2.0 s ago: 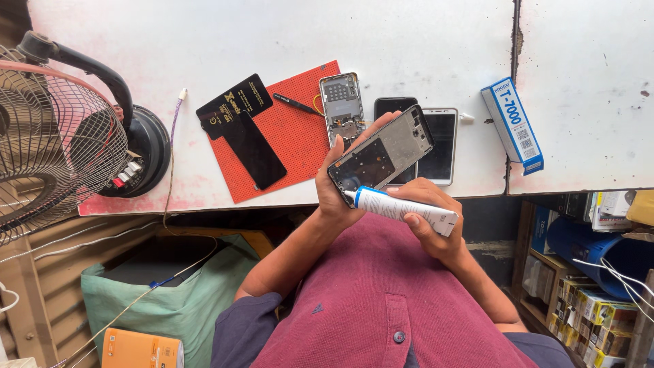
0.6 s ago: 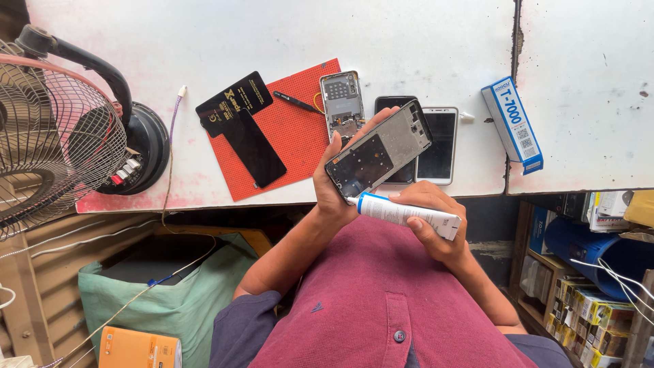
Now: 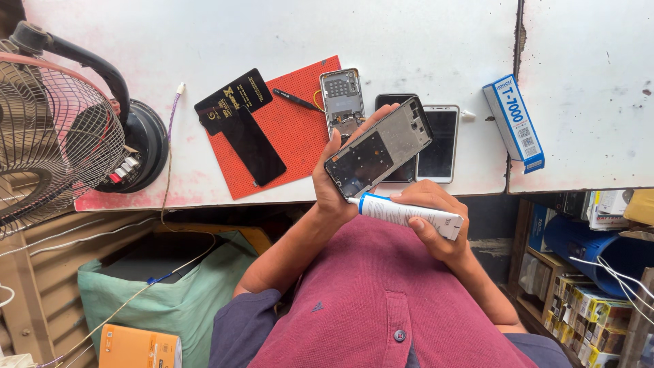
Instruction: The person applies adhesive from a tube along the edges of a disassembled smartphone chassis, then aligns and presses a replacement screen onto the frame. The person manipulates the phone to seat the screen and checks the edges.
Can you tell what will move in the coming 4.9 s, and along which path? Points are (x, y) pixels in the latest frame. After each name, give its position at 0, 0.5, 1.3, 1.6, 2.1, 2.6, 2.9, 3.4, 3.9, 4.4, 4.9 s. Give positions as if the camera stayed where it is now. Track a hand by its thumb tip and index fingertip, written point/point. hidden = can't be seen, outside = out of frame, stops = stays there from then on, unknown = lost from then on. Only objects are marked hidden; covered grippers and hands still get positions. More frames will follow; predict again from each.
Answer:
gray and black phone chassis frame: (378, 149) (379, 149) (317, 151) (297, 179) (329, 207) (307, 181) (275, 161) (286, 152) (298, 154) (298, 154) (311, 156)
white and blue adhesive tube: hidden hidden (470, 160) (365, 147) (327, 172) (283, 114) stops
small white tube cap: (468, 116) (468, 116) (468, 116) (468, 116) (468, 116) (468, 116) (468, 114) (452, 117) (375, 140) stops
blue and white T-7000 box: (514, 124) (514, 124) (514, 124) (514, 124) (514, 124) (514, 123) (541, 112) stops
left hand: (330, 129)/(387, 109) (331, 130)/(387, 110) (268, 147)/(314, 110) (251, 171)/(299, 137) (291, 190)/(338, 172) (267, 175)/(309, 146) (232, 162)/(269, 125) (241, 152)/(281, 120) (252, 152)/(293, 117) (254, 154)/(295, 120) (265, 153)/(310, 120)
right hand: (411, 220)/(400, 198) (411, 220)/(401, 198) (483, 146)/(476, 129) (382, 147)/(379, 119) (358, 171)/(354, 171) (473, 127)/(478, 112) (471, 117)/(469, 109) (447, 120)/(456, 116) (373, 146)/(378, 136) (372, 144)/(376, 135) (374, 135)/(370, 135)

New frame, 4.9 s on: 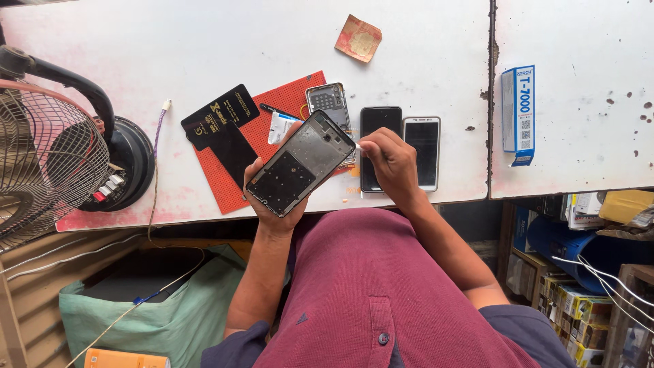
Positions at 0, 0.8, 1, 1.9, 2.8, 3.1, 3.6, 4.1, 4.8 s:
gray and black phone chassis frame: (300, 164) (310, 164) (309, 165) (337, 181) (337, 197) (344, 185) (336, 171) (325, 167) (313, 173)
white and blue adhesive tube: (285, 129) (295, 127) (294, 127) (468, 115) (468, 123) stops
small white tube cap: (358, 146) hidden hidden (489, 146) (482, 152) stops
left hand: (255, 162)/(299, 128) (265, 155)/(299, 147) (266, 161)/(308, 137) (300, 163)/(350, 145) (283, 155)/(324, 178) (277, 156)/(329, 157) (285, 151)/(324, 152) (281, 155)/(319, 156) (282, 166)/(309, 152)
right hand: (362, 142)/(358, 142) (363, 150)/(359, 152) (365, 151)/(360, 154) (493, 147)/(477, 148) (396, 144)/(362, 168) (397, 148)/(364, 165) (388, 146)/(357, 165) (385, 151)/(354, 169) (401, 156)/(401, 154)

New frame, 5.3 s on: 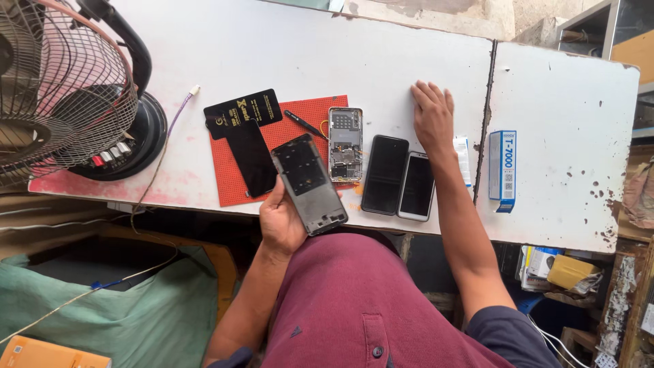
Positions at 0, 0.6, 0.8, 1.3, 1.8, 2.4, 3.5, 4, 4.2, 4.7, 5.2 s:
gray and black phone chassis frame: (309, 184) (232, 186) (209, 194) (192, 189) (183, 189) (194, 179) (283, 153) (282, 145) (284, 145) (284, 144) (286, 152)
black replacement phone screen: (252, 159) (252, 159) (252, 159) (252, 159) (240, 158) (303, 152) (330, 164) (326, 161) stops
small round coin: (435, 138) (445, 183) (438, 185) stops
left hand: (277, 176)/(307, 161) (199, 186)/(222, 165) (174, 197)/(200, 173) (161, 181)/(184, 169) (149, 181)/(179, 166) (154, 184)/(191, 149) (267, 160)/(301, 153) (271, 158)/(302, 154) (272, 156)/(305, 153) (273, 156)/(305, 153) (277, 156)/(310, 151)
right hand: (418, 98)/(414, 84) (440, 183)/(440, 169) (364, 180)/(363, 164) (239, 161)/(241, 149) (235, 170)/(234, 149) (299, 178)/(306, 141) (346, 188)/(354, 151) (344, 183)/(351, 146) (344, 182)/(350, 146) (343, 182)/(348, 144) (339, 179)/(342, 143)

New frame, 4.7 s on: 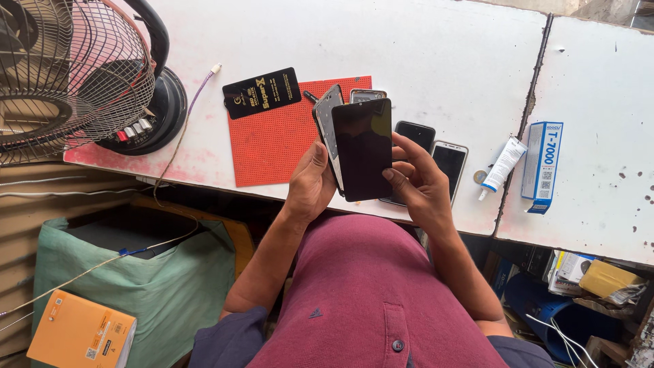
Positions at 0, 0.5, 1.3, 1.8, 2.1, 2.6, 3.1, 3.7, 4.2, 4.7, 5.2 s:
gray and black phone chassis frame: (326, 131) (327, 140) (327, 140) (340, 105) (341, 105) (345, 105) (349, 111) (358, 118) (363, 156) (360, 165) (362, 179)
black replacement phone screen: (363, 149) (360, 149) (361, 150) (361, 152) (361, 152) (362, 154) (362, 156) (364, 161) (365, 162) (358, 168) (359, 185)
left hand: (314, 143)/(346, 141) (319, 144)/(352, 140) (319, 144)/(354, 144) (320, 146)/(356, 145) (322, 146)/(356, 143) (325, 149)/(358, 145) (327, 152)/(365, 145) (357, 166)/(370, 150) (358, 163)/(373, 151) (355, 166)/(373, 154) (357, 184)/(375, 175)
right hand: (385, 173)/(393, 134) (381, 170)/(386, 133) (380, 170)/(384, 134) (380, 171)/(385, 135) (380, 171)/(385, 135) (381, 172)/(385, 137) (380, 174)/(387, 139) (377, 175)/(389, 144) (376, 176)/(389, 143) (399, 177)/(403, 152) (385, 207)/(384, 191)

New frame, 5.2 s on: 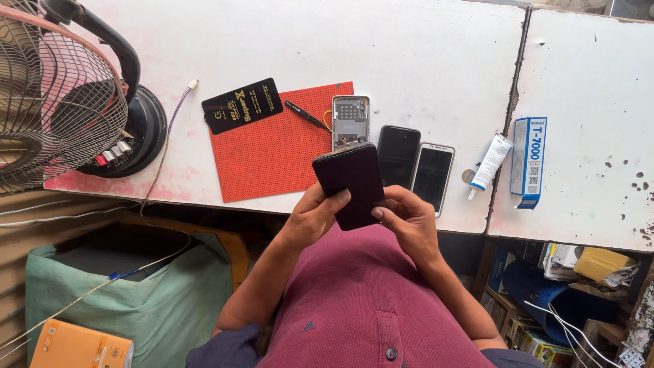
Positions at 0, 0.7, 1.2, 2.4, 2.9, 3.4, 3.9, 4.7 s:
gray and black phone chassis frame: (349, 185) (351, 200) (349, 200) (348, 210) (350, 214) (361, 214) (360, 212) (374, 224)
black replacement phone screen: (350, 187) (352, 202) (350, 202) (348, 212) (350, 216) (360, 216) (360, 213) (374, 223)
left hand: (344, 191)/(361, 180) (354, 188)/(345, 165) (353, 190)/(347, 169) (351, 197)/(352, 176) (353, 196)/(354, 176) (340, 183)/(343, 168) (339, 179)/(341, 164) (367, 246)/(366, 177)
right hand: (375, 211)/(373, 195) (377, 227)/(377, 210) (375, 227)/(378, 211) (376, 234)/(377, 216) (381, 243)/(381, 224) (393, 240)/(389, 222) (391, 237)/(390, 219) (405, 226)/(389, 223)

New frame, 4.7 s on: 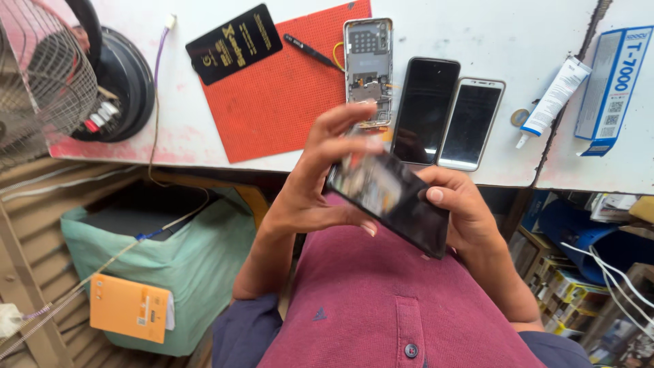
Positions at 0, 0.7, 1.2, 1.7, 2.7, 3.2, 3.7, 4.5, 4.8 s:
gray and black phone chassis frame: (388, 196) (394, 205) (392, 193) (393, 185) (419, 205) (409, 204) (410, 217) (416, 200) (418, 202)
black replacement phone screen: (388, 195) (394, 202) (392, 190) (393, 183) (420, 202) (410, 201) (412, 210) (417, 195) (420, 196)
left hand: (375, 234)/(371, 151) (378, 219)/(380, 214) (384, 205)/(391, 200) (387, 198)/(402, 195) (396, 206)/(399, 200) (387, 208)/(394, 197) (412, 230)/(416, 207) (405, 221)/(398, 203) (410, 214)/(410, 198)
right hand: (430, 192)/(411, 185) (424, 188)/(403, 189) (422, 183)/(403, 186) (420, 175)/(402, 178) (438, 253)/(455, 216) (426, 241)/(445, 223) (411, 225)/(429, 206) (423, 219)/(442, 208) (415, 219)/(438, 203)

